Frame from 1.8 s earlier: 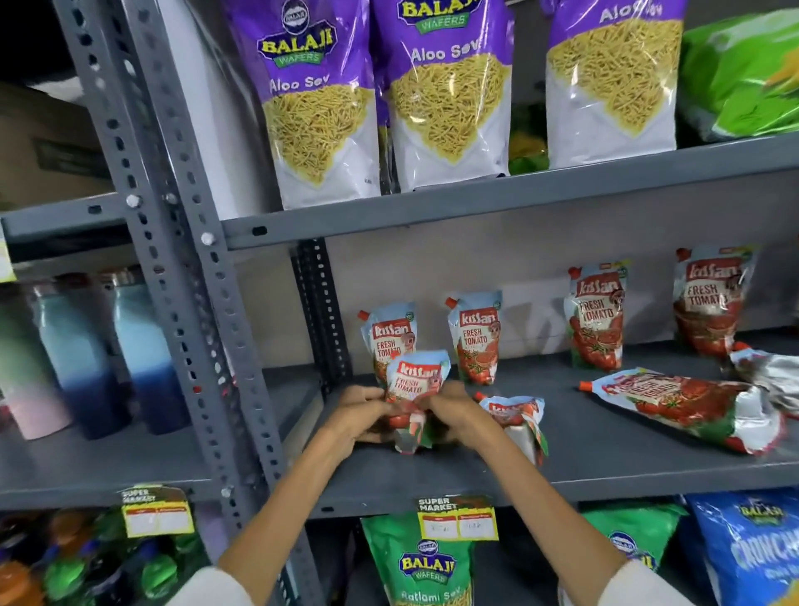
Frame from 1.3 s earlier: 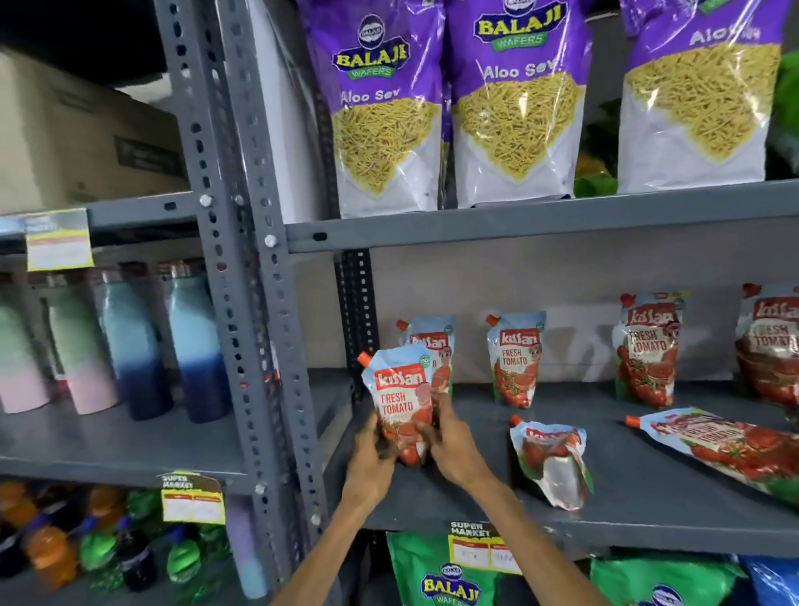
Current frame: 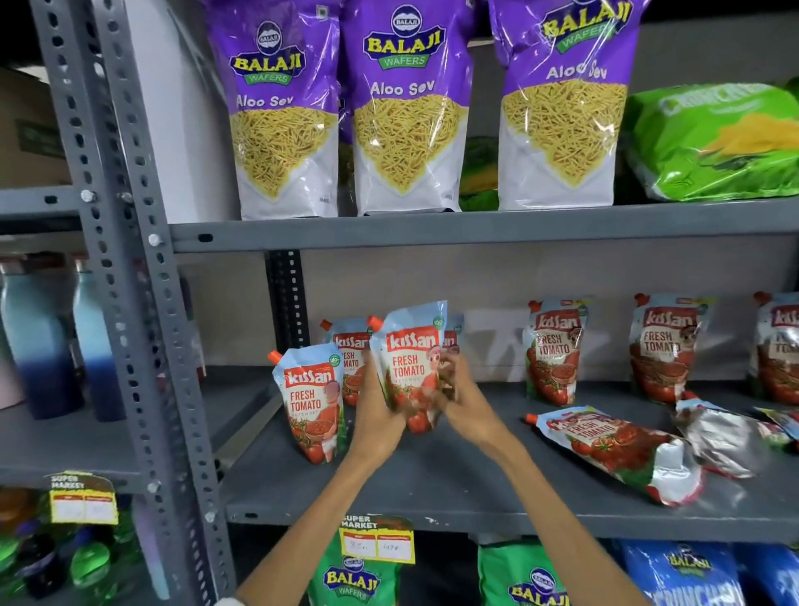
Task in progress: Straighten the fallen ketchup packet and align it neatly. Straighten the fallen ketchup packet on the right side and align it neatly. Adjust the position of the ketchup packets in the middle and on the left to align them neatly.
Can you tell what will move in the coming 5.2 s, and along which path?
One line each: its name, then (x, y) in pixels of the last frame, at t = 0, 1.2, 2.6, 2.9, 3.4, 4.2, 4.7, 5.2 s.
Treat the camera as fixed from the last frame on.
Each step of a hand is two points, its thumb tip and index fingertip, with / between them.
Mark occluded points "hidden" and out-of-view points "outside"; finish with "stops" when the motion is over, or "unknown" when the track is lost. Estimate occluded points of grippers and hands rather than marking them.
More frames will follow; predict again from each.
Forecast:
small Kissan ketchup pouch: (411, 362) (404, 403) stops
large Kissan ketchup pouch: (618, 451) (611, 448) (565, 391) stops
large Kissan ketchup pouch: (724, 437) (724, 437) (713, 437) (698, 434) (722, 405) (682, 393) (695, 394) (695, 394)
large Kissan ketchup pouch: (783, 425) (783, 425) (783, 425) (783, 425) (783, 425) (783, 425) outside (766, 379)
left hand: (426, 401)/(393, 347) (624, 449)/(614, 438) (705, 385)/(697, 382) (754, 422)/(701, 420) (767, 431)/(742, 407) (735, 452)/(669, 417) outside outside
right hand: (427, 395)/(434, 363) (622, 425)/(617, 422) (783, 430)/(786, 440) (748, 410)/(746, 431) (776, 440)/(747, 403) (739, 442)/(717, 410) outside outside

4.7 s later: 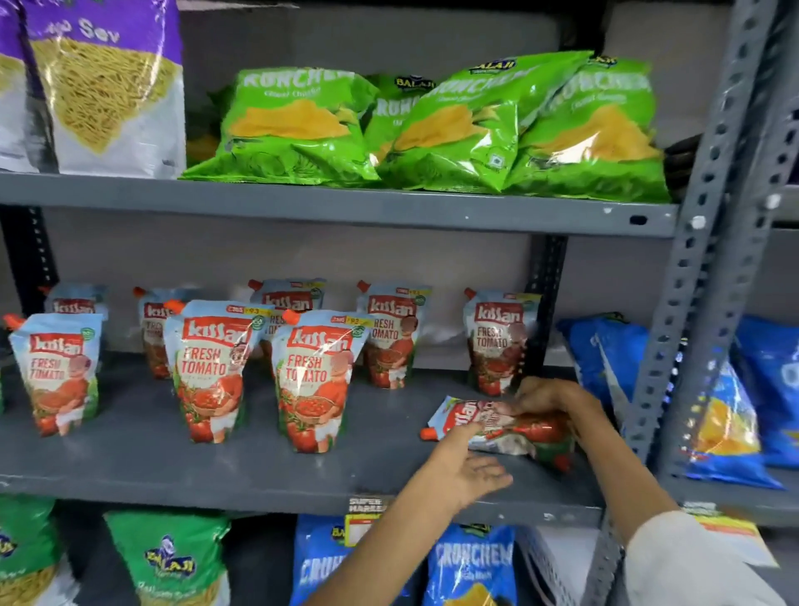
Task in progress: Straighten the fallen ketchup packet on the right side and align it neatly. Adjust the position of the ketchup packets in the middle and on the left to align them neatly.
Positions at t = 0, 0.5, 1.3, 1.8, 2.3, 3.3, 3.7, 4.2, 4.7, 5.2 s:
large Kissan ketchup pouch: (211, 369) (211, 369) (211, 369) (211, 369) (211, 369) (211, 369) (211, 369) (212, 368) (250, 370) (269, 372)
large Kissan ketchup pouch: (315, 379) (315, 379) (315, 379) (315, 379) (315, 379) (400, 379) stops
large Kissan ketchup pouch: (502, 430) (475, 369) (489, 384) (523, 381) stops
left hand: (492, 425)/(493, 455) (474, 380)/(453, 359) (490, 433)/(469, 384) (520, 432)/(498, 390) (343, 414)/(323, 385) (388, 414)/(372, 395) (339, 426)/(328, 401) (171, 406)/(153, 380) (223, 418)/(218, 391) (225, 418)/(219, 392)
right hand: (504, 415)/(519, 416) (508, 363)/(505, 340) (507, 417)/(513, 400) (552, 423)/(572, 404) (392, 420)/(401, 401) (407, 424)/(416, 398) (406, 417)/(403, 418) (214, 403)/(247, 379) (250, 416)/(265, 388) (260, 409)/(271, 405)

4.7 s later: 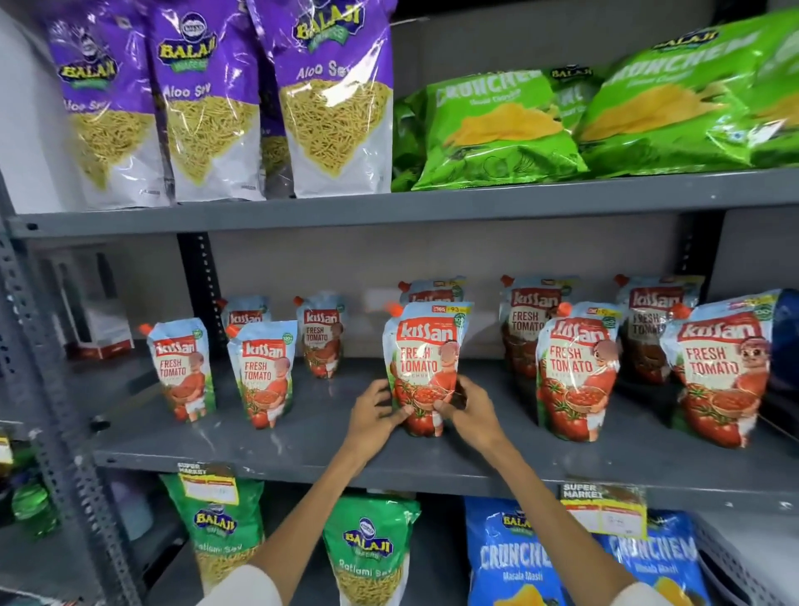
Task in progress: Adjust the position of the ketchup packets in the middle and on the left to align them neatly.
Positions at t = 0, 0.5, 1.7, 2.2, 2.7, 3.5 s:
small Kissan ketchup pouch: (263, 371) (263, 371) (295, 371) stops
large Kissan ketchup pouch: (424, 366) (446, 366) stops
left hand: (413, 410)/(398, 386) (418, 410)/(403, 386) (273, 416)/(275, 392) (232, 400)/(226, 384) (178, 403)/(174, 379) (174, 407)/(146, 376)
right hand: (435, 408)/(440, 382) (458, 400)/(468, 396) (283, 406)/(304, 384) (260, 377)/(275, 381) (176, 405)/(202, 377) (199, 420)/(227, 384)

